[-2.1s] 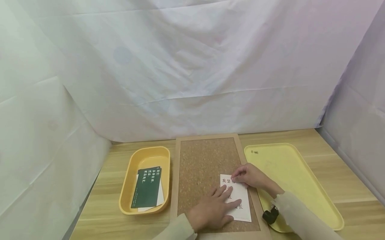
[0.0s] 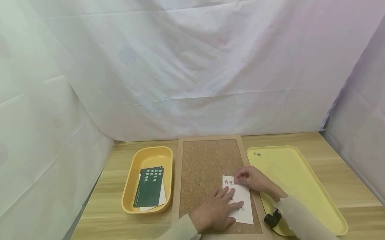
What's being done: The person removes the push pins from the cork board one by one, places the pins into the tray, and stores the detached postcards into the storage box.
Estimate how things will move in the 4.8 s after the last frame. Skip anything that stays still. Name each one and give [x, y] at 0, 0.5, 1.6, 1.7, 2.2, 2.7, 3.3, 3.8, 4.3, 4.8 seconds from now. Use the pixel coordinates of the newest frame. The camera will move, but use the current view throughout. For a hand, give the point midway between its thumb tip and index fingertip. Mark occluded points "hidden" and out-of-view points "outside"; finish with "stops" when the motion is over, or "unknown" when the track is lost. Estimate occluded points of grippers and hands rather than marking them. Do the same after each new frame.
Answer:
small push pin: [235, 179] [236, 179] [238, 180] [238, 180] [248, 178] [258, 176] [263, 172] [267, 163] [266, 159] [264, 156]
right hand: [237, 183] [238, 184] [240, 183] [240, 183] [251, 181] [261, 179] [266, 173] [270, 164] [270, 160] [268, 157]

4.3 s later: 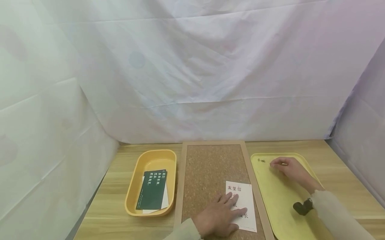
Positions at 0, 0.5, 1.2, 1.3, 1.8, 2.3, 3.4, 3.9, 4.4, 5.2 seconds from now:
right hand: [274, 166] [272, 163] [270, 163] [269, 163] [269, 163] [269, 164] [270, 162] [269, 164] [260, 173] [253, 182]

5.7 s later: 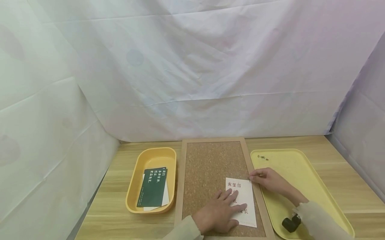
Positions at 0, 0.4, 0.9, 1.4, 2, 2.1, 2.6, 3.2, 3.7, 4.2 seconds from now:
right hand: [250, 180] [250, 182] [251, 182] [248, 184] [244, 184] [243, 185] [242, 189] stops

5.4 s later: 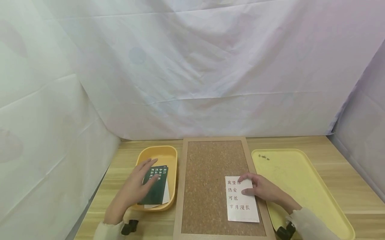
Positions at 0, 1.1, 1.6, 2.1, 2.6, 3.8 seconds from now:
white postcard with red writing: [241, 199] [241, 198] [241, 199] [241, 198] [241, 198] [232, 190]
left hand: [157, 169] [142, 174] [143, 177] stops
right hand: [242, 189] [242, 189] [241, 189] [241, 189] [241, 189] [232, 180]

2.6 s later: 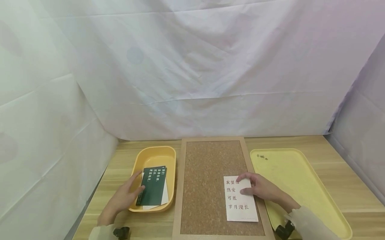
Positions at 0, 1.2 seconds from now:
white postcard with red writing: [240, 198] [231, 190]
right hand: [240, 189] [230, 180]

